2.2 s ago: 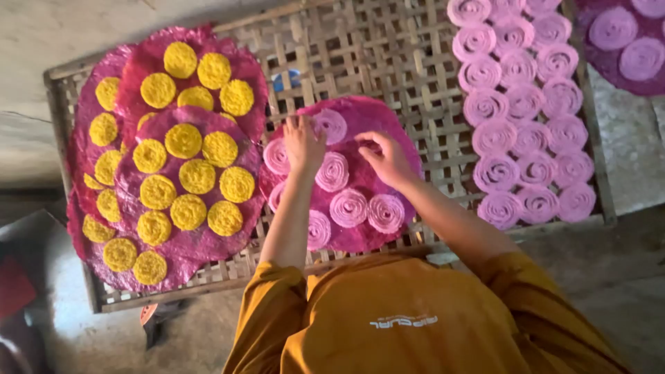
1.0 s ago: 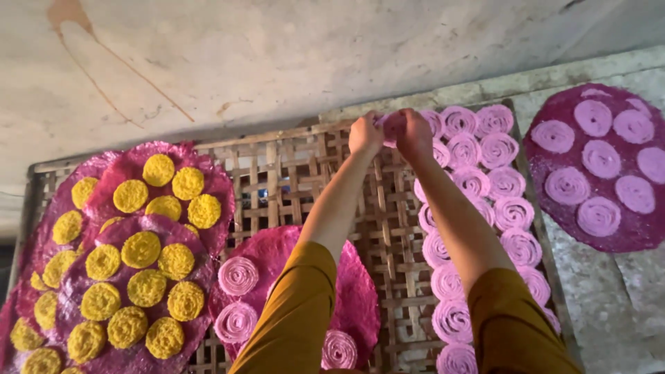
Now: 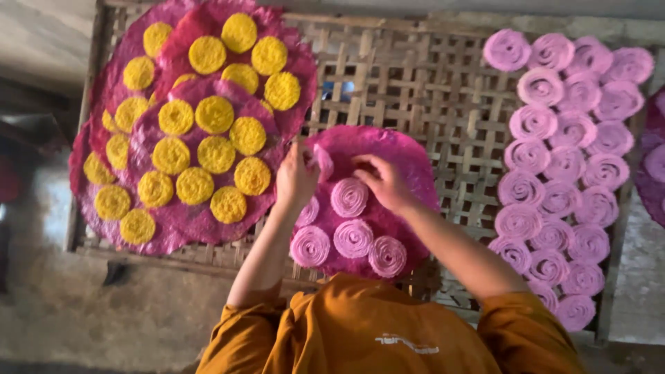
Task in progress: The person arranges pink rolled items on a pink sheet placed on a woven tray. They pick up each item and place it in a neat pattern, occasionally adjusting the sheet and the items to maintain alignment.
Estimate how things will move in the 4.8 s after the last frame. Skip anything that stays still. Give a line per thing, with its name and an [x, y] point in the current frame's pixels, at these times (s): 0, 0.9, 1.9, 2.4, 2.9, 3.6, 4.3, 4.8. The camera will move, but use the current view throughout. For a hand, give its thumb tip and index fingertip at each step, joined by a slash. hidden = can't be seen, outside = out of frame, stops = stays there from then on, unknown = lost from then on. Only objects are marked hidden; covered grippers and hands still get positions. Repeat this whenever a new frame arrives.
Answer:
pink dough spiral: [320, 162] [478, 59] [487, 44] outside stops
pink dough spiral: [349, 197] [349, 197] [349, 197] [362, 160] [461, 98] [509, 29] stops
pink dough spiral: [387, 256] [387, 256] [387, 256] [387, 256] [387, 256] [387, 256] [405, 203] [469, 99]
left hand: [318, 163]/[308, 151] [468, 54]/[466, 46] [321, 151]/[318, 140] [356, 152]/[351, 141] [453, 86]/[453, 78] [438, 101]/[437, 89] [420, 201]/[418, 185] [457, 98]/[457, 90]
right hand: [355, 173]/[352, 163] [489, 47]/[494, 39] [486, 50]/[484, 48] [457, 98]/[454, 95] [473, 102]/[463, 96] [506, 76]/[524, 47] [439, 189]/[419, 191] [484, 90]/[484, 77]

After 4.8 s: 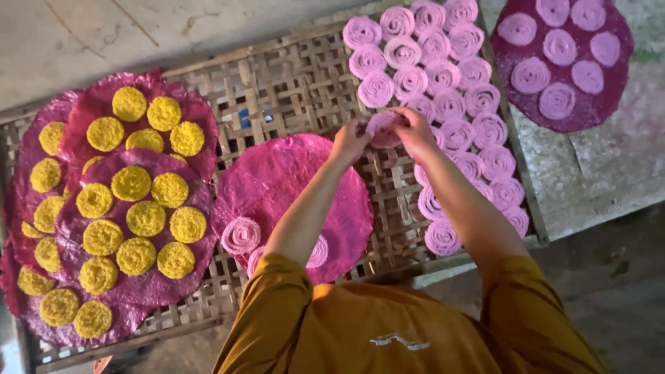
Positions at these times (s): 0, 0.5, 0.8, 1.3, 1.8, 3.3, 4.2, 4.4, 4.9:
pink dough spiral: [383, 129] [391, 115] stops
pink dough spiral: [316, 250] [316, 250] [315, 242] [376, 203] [391, 143] stops
pink dough spiral: [241, 236] [241, 236] [241, 236] [241, 236] [241, 236] [392, 216] [398, 211] [400, 210] [394, 208]
left hand: [370, 135]/[368, 126] [354, 143]/[351, 127] [310, 242]/[302, 224] [363, 190]/[353, 171] [383, 143]/[379, 129] [371, 196]/[375, 183] [383, 200]/[381, 189] [384, 197]/[380, 187] [379, 200]/[374, 183]
right hand: [390, 125]/[387, 112] [401, 122]/[406, 97] [363, 216]/[361, 206] [388, 192]/[373, 189] [404, 141]/[405, 123] [395, 191]/[391, 179] [398, 201]/[402, 181] [398, 199]/[402, 180] [400, 211]/[393, 194]

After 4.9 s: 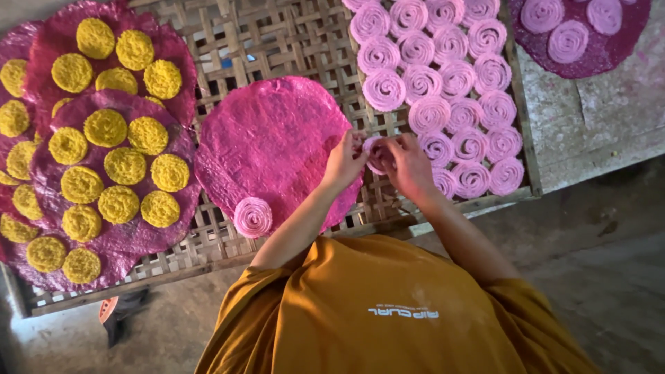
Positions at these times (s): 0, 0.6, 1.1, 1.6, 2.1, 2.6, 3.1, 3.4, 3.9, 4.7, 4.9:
pink dough spiral: [378, 155] [377, 153] [379, 151] [377, 150] [387, 118] [388, 118] [385, 120] stops
pink dough spiral: [253, 217] [253, 217] [253, 217] [253, 217] [253, 217] [253, 217] [253, 217] [253, 217] [268, 218] [292, 220] [325, 217]
left hand: [367, 153]/[361, 134] [364, 154]/[362, 138] [373, 154]/[361, 134] [377, 157]/[373, 128] [384, 113]/[378, 93] [385, 102]/[384, 84] [377, 122]/[376, 115] [375, 120]/[374, 112] [262, 181]/[250, 166] [280, 222]/[264, 194] [269, 203]/[257, 172]
right hand: [386, 163]/[380, 144] [387, 165]/[386, 150] [393, 152]/[397, 141] [382, 150]/[385, 135] [392, 107]/[402, 98] [397, 101]/[403, 90] [395, 108]/[400, 101] [393, 111]/[400, 105] [360, 161]/[364, 147] [299, 212]/[289, 213] [327, 217]/[317, 213]

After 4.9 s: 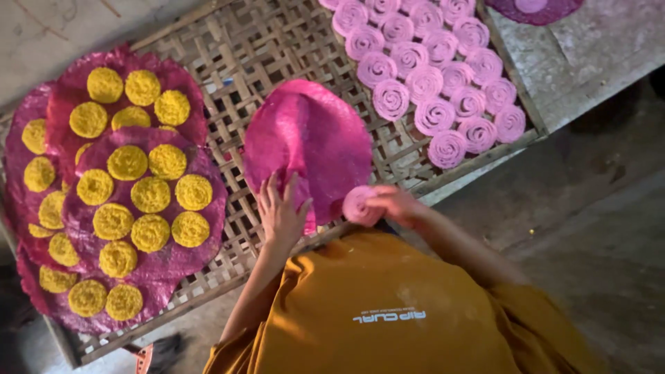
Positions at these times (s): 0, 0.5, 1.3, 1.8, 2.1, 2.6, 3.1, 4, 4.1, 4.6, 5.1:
pink dough spiral: [362, 205] [395, 132] [435, 119] stops
bright pink round plastic sheet: [308, 154] [299, 158] [304, 153] [497, 0] outside outside stops
dark magenta round plastic sheet: [533, 8] [533, 8] [533, 8] [533, 8] [533, 8] outside outside [367, 80] [340, 113] [296, 153] [296, 153]
pink dough spiral: outside outside outside outside outside outside outside [388, 52] [369, 95] [359, 123] [427, 138]
pink dough spiral: outside outside outside outside outside outside outside [419, 9] [395, 47] [400, 54] [400, 54]
pink dough spiral: outside outside outside outside outside outside outside [382, 23] [354, 53] [360, 45] [360, 45]
pink dough spiral: outside outside outside outside outside outside outside [311, 53] [291, 84] [253, 119] [253, 119]
pink dough spiral: outside outside outside outside outside outside outside [350, 78] [326, 108] [283, 136] [283, 136]
pink dough spiral: outside outside outside outside outside outside outside [323, 107] [299, 134] [245, 161] [245, 161]
pink dough spiral: outside outside outside outside outside outside outside [381, 96] [354, 133] [312, 177] [312, 177]
pink dough spiral: [531, 4] [531, 4] [531, 4] [531, 4] [531, 4] [531, 4] [571, 5] [355, 135] [326, 164] [270, 193] [270, 193]
left hand: [311, 198]/[293, 171] [306, 202]/[285, 176] [279, 188]/[247, 171] [354, 107]/[336, 81] [496, 19]/outside outside outside [302, 58]/[294, 55] [276, 87]/[267, 85] [364, 117]/[358, 109] [432, 125]/[430, 105]
right hand: [368, 199]/[357, 199] [398, 131]/[398, 117] [355, 120]/[359, 107] outside outside outside outside [463, 41]/[465, 40] [424, 95]/[426, 93] [421, 151]/[418, 150] [443, 132]/[439, 124]

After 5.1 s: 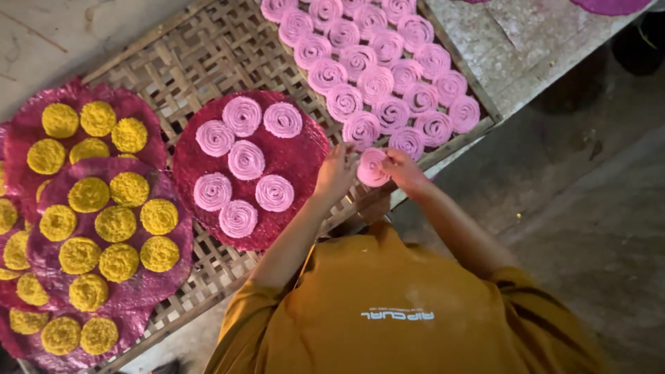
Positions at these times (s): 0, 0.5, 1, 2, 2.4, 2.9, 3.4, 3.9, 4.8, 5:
pink dough spiral: [374, 166] [360, 173] [370, 181] stops
pink dough spiral: [283, 119] [283, 119] [283, 119] [194, 24] outside outside stops
pink dough spiral: [242, 115] [242, 115] [242, 115] [190, 128] [176, 112] [168, 57] [170, 28] outside stops
pink dough spiral: [215, 137] [215, 137] [215, 137] [215, 137] [215, 137] [215, 137] [215, 137] [96, 95] [148, 45] [144, 38]
left hand: [359, 162]/[355, 144] [343, 165]/[337, 151] [232, 208]/[220, 199] [213, 138]/[199, 127] [202, 123]/[195, 116] [163, 60]/[152, 52] [164, 39]/[160, 34] [151, 119]/[137, 112] [153, 57]/[150, 47] [142, 50]/[138, 45]
right hand: [376, 164]/[373, 157] [368, 174]/[361, 150] [324, 192]/[315, 181] [229, 32]/[225, 25] [204, 6]/outside [189, 42]/[186, 55] [181, 24]/[173, 8] [176, 61]/[164, 45] [172, 46]/[166, 43] [163, 35]/[155, 24]

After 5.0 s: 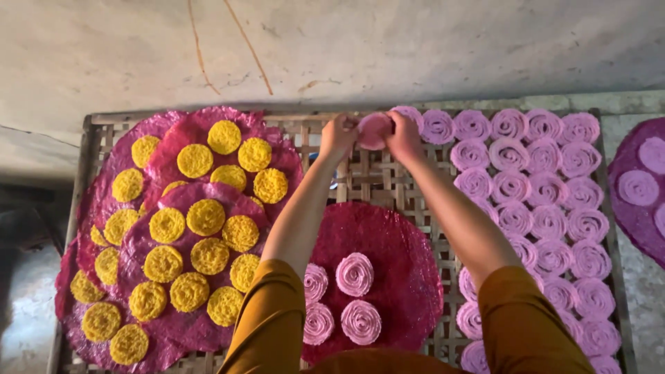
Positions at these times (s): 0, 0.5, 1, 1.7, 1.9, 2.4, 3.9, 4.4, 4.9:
pink dough spiral: [374, 131] [395, 114] stops
pink dough spiral: [354, 274] [354, 274] [394, 279] [449, 139] [453, 141] [479, 136] stops
pink dough spiral: [314, 283] [314, 283] [314, 283] [314, 283] [314, 283] [344, 273] [448, 133] stops
pink dough spiral: [361, 322] [361, 322] [361, 322] [361, 322] [361, 322] [361, 322] [361, 322] [388, 300] [410, 197]
left hand: [358, 129]/[356, 122] [351, 207]/[348, 199] [405, 296]/[397, 269] [436, 135]/[434, 128] [436, 132]/[435, 121] [348, 278]/[358, 255] [411, 164]/[412, 146] [398, 305]/[403, 291] [421, 207]/[415, 191]
right hand: [384, 128]/[384, 116] [371, 187]/[371, 175] [421, 276]/[402, 278] [461, 135]/[462, 121] [465, 139]/[472, 117] [402, 271]/[395, 254] [436, 173]/[441, 153] [438, 258]/[433, 239] [444, 190]/[422, 194]

